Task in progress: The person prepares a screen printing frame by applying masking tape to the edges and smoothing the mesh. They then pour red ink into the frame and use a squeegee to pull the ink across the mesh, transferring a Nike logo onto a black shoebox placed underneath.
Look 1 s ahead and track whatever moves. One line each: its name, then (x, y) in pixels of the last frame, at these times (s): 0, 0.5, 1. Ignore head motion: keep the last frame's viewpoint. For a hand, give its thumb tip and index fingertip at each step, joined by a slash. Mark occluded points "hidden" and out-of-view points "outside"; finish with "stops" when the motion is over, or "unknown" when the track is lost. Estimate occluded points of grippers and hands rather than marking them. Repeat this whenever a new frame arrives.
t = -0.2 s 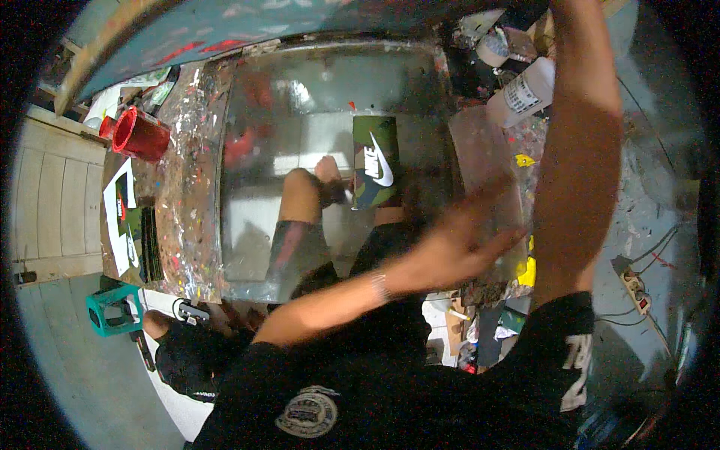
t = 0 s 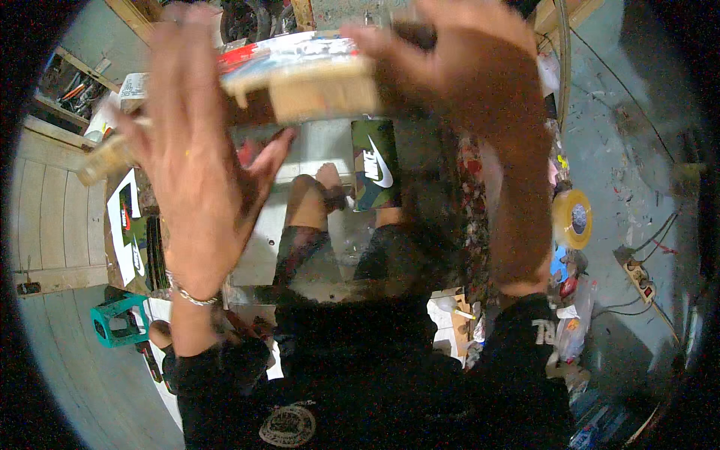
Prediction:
wooden screen printing frame: (287, 79) (289, 144) (289, 145)
left hand: (286, 149)/(249, 66) (318, 249)/(306, 225) (320, 249)/(310, 230)
right hand: (357, 48)/(416, 49) (388, 193)/(378, 169) (390, 175)/(376, 163)

